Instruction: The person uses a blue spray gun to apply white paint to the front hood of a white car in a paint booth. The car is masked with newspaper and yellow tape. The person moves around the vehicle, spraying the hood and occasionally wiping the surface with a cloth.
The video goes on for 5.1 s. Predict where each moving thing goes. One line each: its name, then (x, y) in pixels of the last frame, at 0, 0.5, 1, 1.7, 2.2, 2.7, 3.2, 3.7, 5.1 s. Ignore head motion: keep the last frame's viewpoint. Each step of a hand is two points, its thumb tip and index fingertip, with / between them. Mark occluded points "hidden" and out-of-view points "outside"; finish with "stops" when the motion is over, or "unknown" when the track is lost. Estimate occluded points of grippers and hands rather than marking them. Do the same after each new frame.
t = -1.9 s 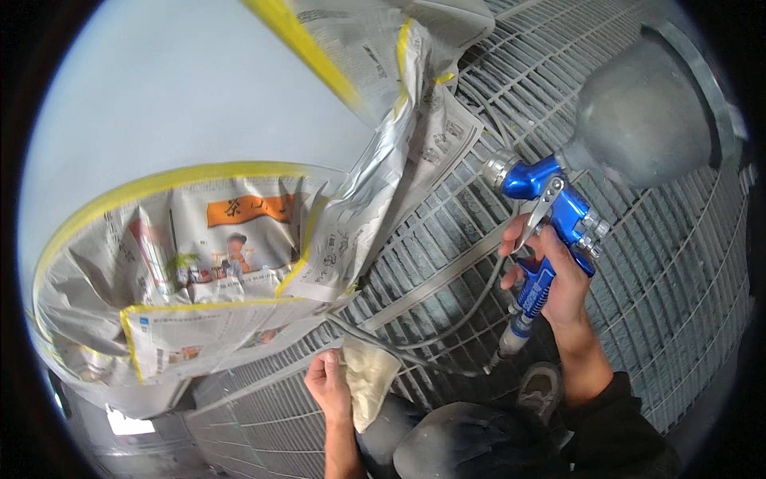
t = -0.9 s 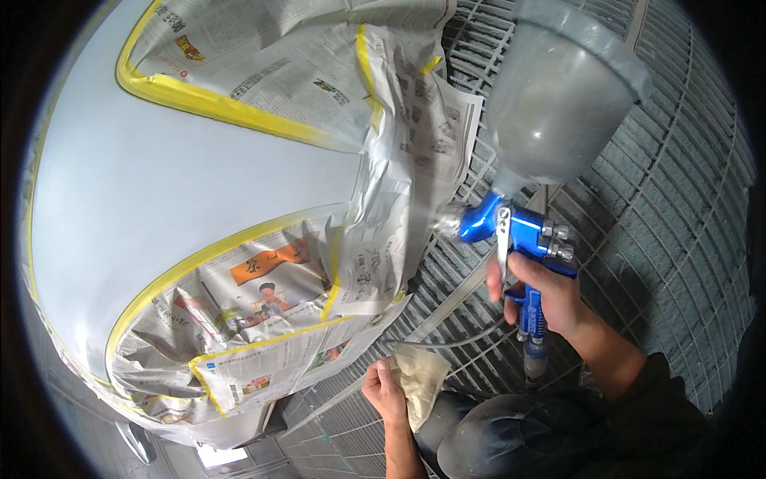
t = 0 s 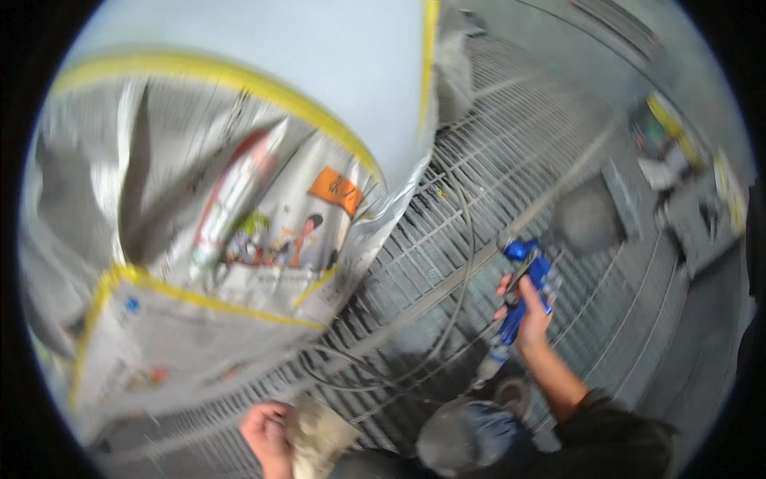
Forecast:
blue spray gun with grey cup: (535, 261) (627, 279) (534, 467) hidden hidden hidden hidden hidden hidden
beige wiping cloth: (317, 437) (235, 443) outside outside outside outside outside outside outside
grey air hose: (389, 386) (331, 461) outside hidden hidden hidden hidden hidden hidden
left hand: (267, 412)/(280, 411) (202, 410)/(224, 400) (123, 468)/(150, 453) outside outside outside outside outside outside
right hand: (524, 281)/(512, 277) (602, 298)/(569, 282) outside/(482, 472) unknown

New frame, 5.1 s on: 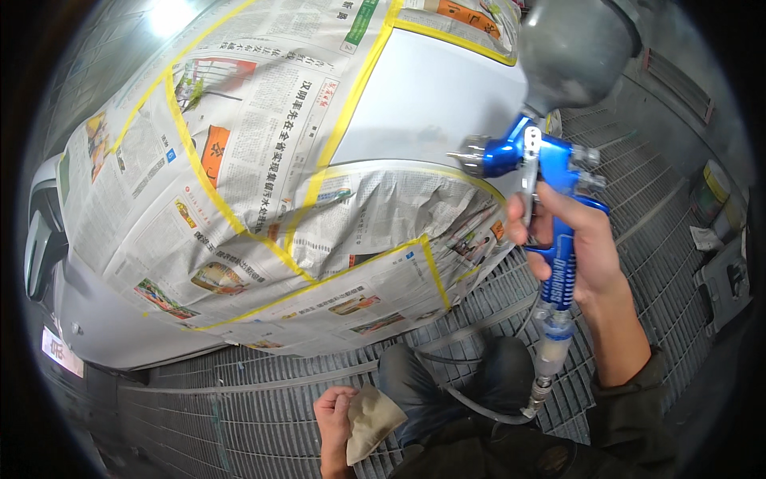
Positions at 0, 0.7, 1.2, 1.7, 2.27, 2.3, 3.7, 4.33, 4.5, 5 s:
blue spray gun with grey cup: (546, 153) (531, 121) (583, 145) (601, 192) (572, 214) (575, 217) (628, 337) (601, 364) (623, 344) (590, 373)
beige wiping cloth: (372, 420) (376, 412) (384, 405) (389, 405) (388, 405) (387, 405) (404, 422) (390, 432) (381, 430) (398, 420)
grey air hose: (464, 400) (476, 367) (502, 352) (501, 344) (499, 317) (496, 321) (455, 412) (451, 432) (461, 430) (468, 406)
left hand: (345, 393)/(352, 391) (350, 386)/(357, 385) (358, 377)/(366, 377) (363, 376)/(369, 377) (364, 375)/(369, 376) (363, 375)/(369, 376) (390, 394)/(392, 392) (370, 407)/(375, 407) (356, 406)/(363, 408) (378, 391)/(384, 391)
right hand: (546, 184)/(516, 203) (538, 148)/(502, 169) (588, 167)/(557, 185) (595, 211)/(571, 220) (558, 245)/(538, 241) (561, 246)/(541, 243) (617, 364)/(603, 317) (593, 394)/(576, 345) (616, 371)/(582, 365) (581, 398)/(560, 350)

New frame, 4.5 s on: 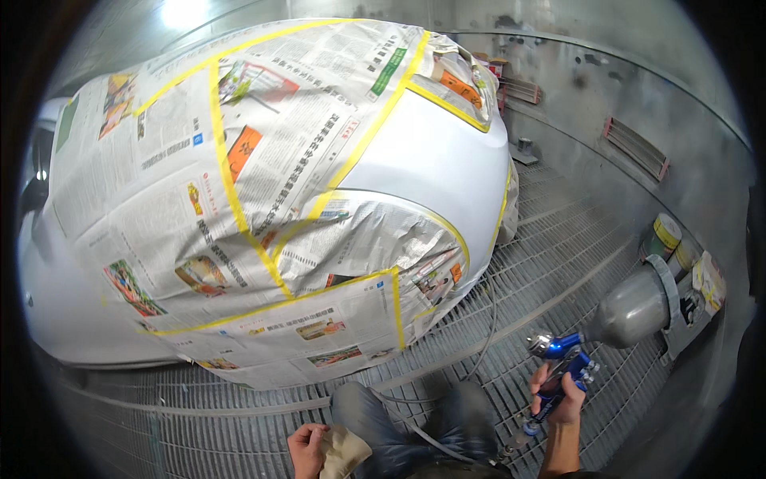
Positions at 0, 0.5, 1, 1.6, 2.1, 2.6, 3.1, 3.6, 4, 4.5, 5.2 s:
blue spray gun with grey cup: (574, 352) (547, 379) (543, 376) (549, 382) (571, 371) (570, 368) (564, 366) (549, 363) (547, 364) (546, 359) (536, 362)
beige wiping cloth: (343, 451) (362, 440) (370, 443) (365, 441) (363, 440) (371, 435) (383, 424) (387, 415) (394, 417) (401, 413) (402, 408)
grey air hose: (431, 441) (438, 414) (443, 409) (444, 406) (450, 405) (453, 400) (464, 388) (455, 373) (465, 366) (471, 359) (479, 354)
left hand: (318, 427)/(325, 430) (343, 411)/(348, 411) (357, 412)/(361, 411) (349, 412)/(354, 413) (346, 411)/(351, 413) (357, 405)/(363, 408) (372, 395)/(374, 399) (378, 387)/(379, 388) (386, 390)/(386, 391) (396, 389)/(395, 390) (397, 378)/(392, 384)
right hand: (571, 374)/(539, 376) (543, 399)/(517, 363) (542, 397)/(521, 362) (544, 401)/(525, 365) (565, 389)/(552, 355) (566, 385)/(551, 353) (561, 382)/(544, 354) (548, 381)/(527, 354) (546, 380)/(525, 355) (548, 376)/(525, 351) (536, 373)/(513, 353)

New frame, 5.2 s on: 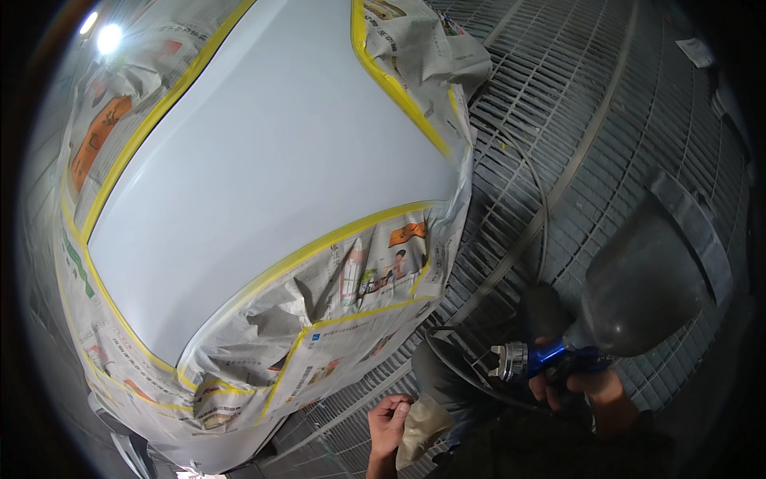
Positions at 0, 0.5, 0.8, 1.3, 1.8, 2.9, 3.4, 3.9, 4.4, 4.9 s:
blue spray gun with grey cup: (574, 354) (571, 349) (574, 337) (570, 336) (494, 404) (501, 460) (456, 469) (445, 454) (457, 459) outside
beige wiping cloth: (423, 428) (422, 425) (422, 424) (432, 452) hidden (501, 463) (454, 473) (395, 477) (424, 478) (443, 477)
grey air hose: (469, 381) (466, 373) (462, 366) (458, 377) (415, 416) (410, 451) (399, 457) (395, 452) (394, 450) outside
left hand: (404, 401)/(410, 398) (407, 400)/(410, 396) (411, 396)/(412, 393) (462, 401)/(474, 397) (520, 427)/(508, 421) (520, 464)/(524, 449) outside outside outside (443, 449)/(439, 438)
right hand: (568, 388)/(538, 339) (567, 382)/(537, 334) (571, 369)/(543, 322) (558, 374)/(535, 323) (489, 448)/(475, 390) outside/(472, 449) (468, 466)/(456, 447) (470, 459)/(469, 456) (476, 463)/(466, 449) outside/(497, 461)

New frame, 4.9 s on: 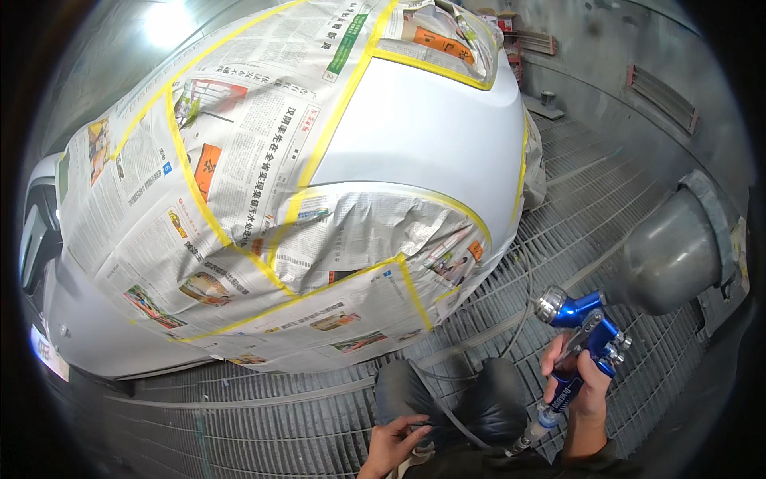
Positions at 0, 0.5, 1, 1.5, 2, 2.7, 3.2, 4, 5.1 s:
blue spray gun with grey cup: (598, 322) (598, 306) (582, 309) (600, 294) (616, 313) (598, 326) (600, 306) (596, 263) (553, 256)
beige wiping cloth: (413, 462) (405, 458) (404, 466) (401, 468) (390, 478) (399, 472) (410, 461) hidden (405, 461)
grey air hose: (452, 419) (452, 412) (459, 403) (452, 404) (449, 426) (451, 390) (450, 378) (464, 350) (433, 385)
left hand: (429, 427)/(424, 417) (418, 431)/(414, 422) (420, 431)/(416, 422) (423, 434)/(418, 424) (409, 439)/(405, 431) (412, 441)/(405, 435) (426, 429)/(420, 421) (436, 421)/(429, 416) (420, 428)/(413, 422)
right hand: (589, 349)/(559, 339) (592, 327)/(560, 329) (579, 326)/(550, 320) (598, 316)/(554, 324) (610, 335)/(577, 336) (593, 349)/(573, 316) (596, 325)/(569, 335) (585, 282)/(570, 259) (546, 281)/(517, 292)

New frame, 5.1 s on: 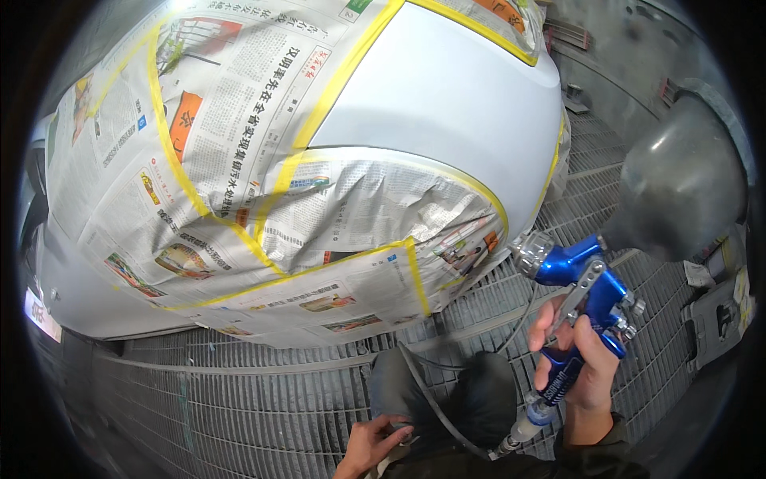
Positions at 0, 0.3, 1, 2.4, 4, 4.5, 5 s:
blue spray gun with grey cup: (598, 278) (567, 292) (598, 341) (722, 141) hidden hidden hidden
beige wiping cloth: (389, 461) (370, 465) (352, 469) outside hidden hidden hidden
grey air hose: (437, 410) (415, 416) (407, 433) hidden hidden hidden (725, 120)
left hand: (409, 429)/(402, 420) (388, 432)/(381, 423) (372, 431)/(366, 422) outside/(322, 466) unknown
right hand: (588, 308)/(549, 311) (549, 322)/(517, 313) (578, 371)/(545, 356) unknown

